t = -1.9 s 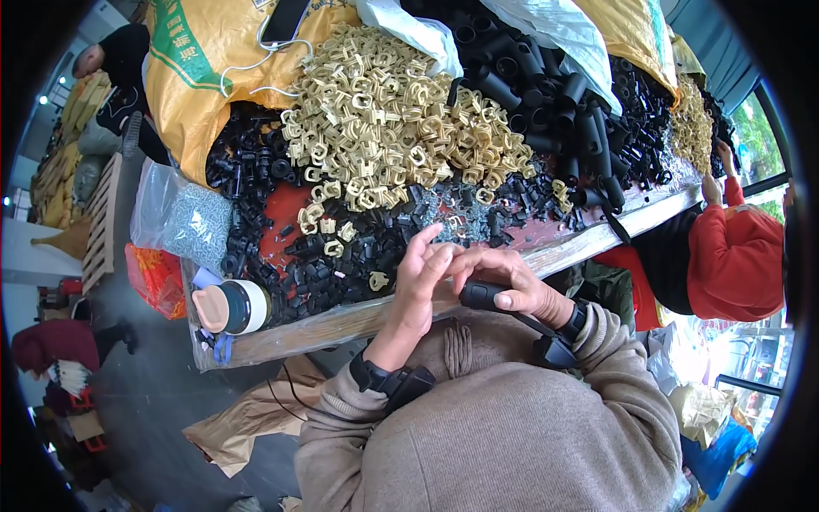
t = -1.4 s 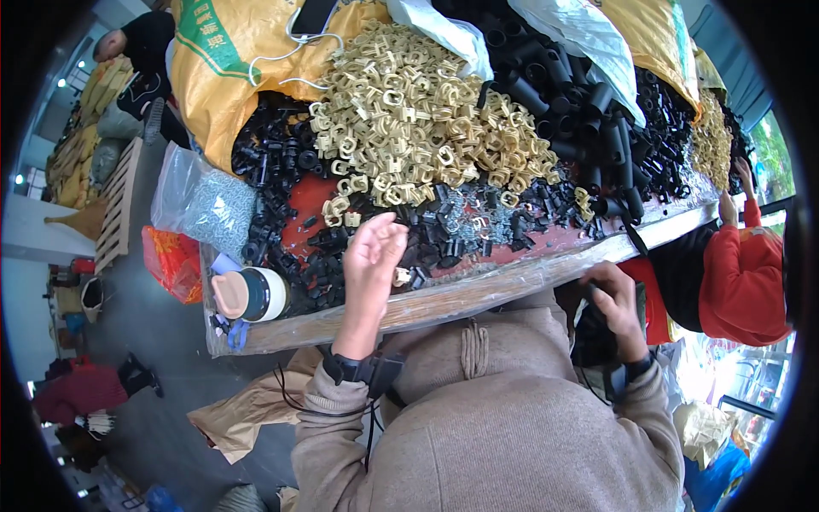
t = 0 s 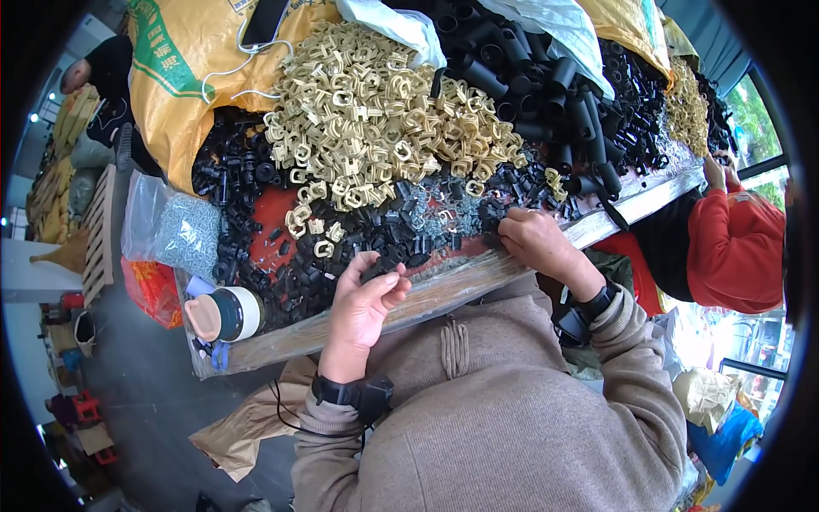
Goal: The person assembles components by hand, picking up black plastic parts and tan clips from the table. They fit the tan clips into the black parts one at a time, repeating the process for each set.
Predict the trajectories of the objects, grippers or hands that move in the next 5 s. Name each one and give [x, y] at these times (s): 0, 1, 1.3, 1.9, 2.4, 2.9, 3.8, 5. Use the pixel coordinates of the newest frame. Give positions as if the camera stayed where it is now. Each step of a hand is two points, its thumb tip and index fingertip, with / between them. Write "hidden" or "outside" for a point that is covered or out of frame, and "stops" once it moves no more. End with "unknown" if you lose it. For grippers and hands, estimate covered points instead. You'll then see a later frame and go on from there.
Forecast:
black plastic stem part: [380, 268] [398, 262] [405, 267] [421, 277] [430, 270] [445, 272] [429, 266] [426, 244]
small metal spring: hidden hidden hidden [442, 268] [447, 259] [457, 260] hidden hidden
left hand: [386, 271]/[380, 256] [405, 273]/[412, 264] [417, 276]/[420, 266] [444, 276]/[439, 275] [432, 266]/[443, 258] [434, 270]/[451, 264] [420, 277]/[434, 264] [414, 253]/[426, 243]
right hand: [509, 238]/[510, 235] [504, 240]/[506, 234] [500, 238]/[502, 229] [450, 271]/[449, 283] [457, 263]/[456, 261] [466, 284]/[461, 274] [457, 252]/[452, 241] [452, 238]/[452, 244]

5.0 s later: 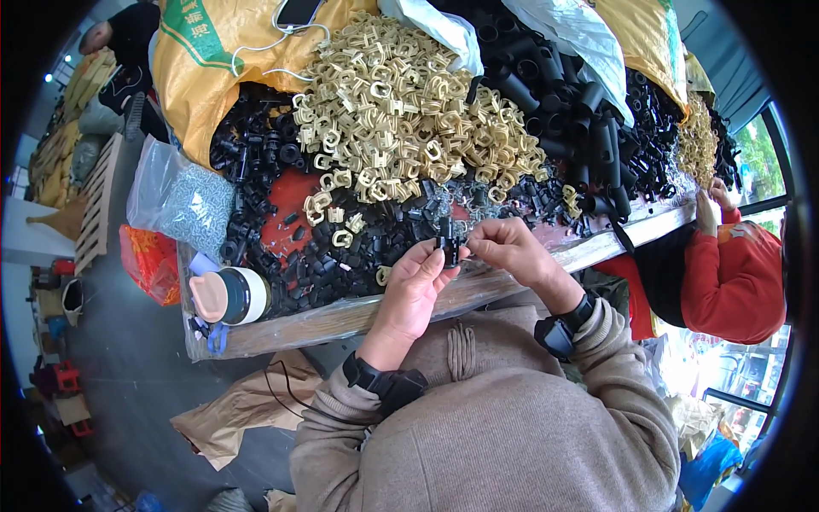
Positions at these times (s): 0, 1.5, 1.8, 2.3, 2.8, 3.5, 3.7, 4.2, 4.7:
black plastic stem part: [449, 244] [454, 256] [454, 258] [432, 273] [363, 279] [399, 278] [430, 283] [468, 274] [461, 273]
tan plastic clip: [383, 274] [383, 274] [383, 274] [383, 274] [384, 288] [414, 285] [436, 290] [469, 285] [460, 281]
left hand: [437, 252]/[449, 244] [442, 267]/[451, 261] [448, 272]/[457, 267] [423, 284]/[434, 277] [355, 294]/[365, 280] [391, 294]/[401, 279] [420, 293]/[428, 279] [458, 288]/[466, 280] [451, 278]/[463, 272]
right hand: [473, 242]/[471, 248] [473, 271]/[473, 264] [472, 273]/[470, 267] [445, 288]/[450, 274] [405, 285]/[389, 271] [420, 294]/[425, 285] [443, 295]/[447, 282] [478, 289]/[491, 270] [565, 218]/[564, 212]

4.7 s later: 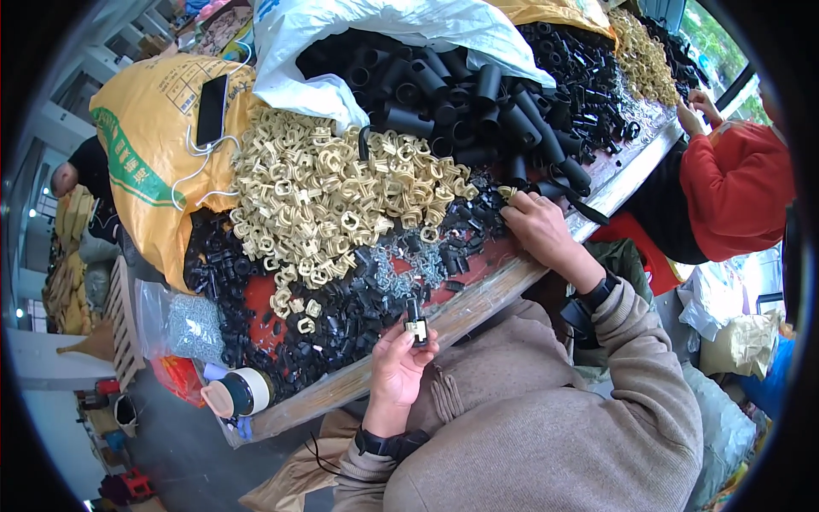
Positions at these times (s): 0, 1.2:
black plastic stem part: [416, 324] [457, 305]
left hand: [405, 333]/[419, 321] [449, 308]/[460, 301]
right hand: [517, 221]/[513, 216] [461, 312]/[460, 289]

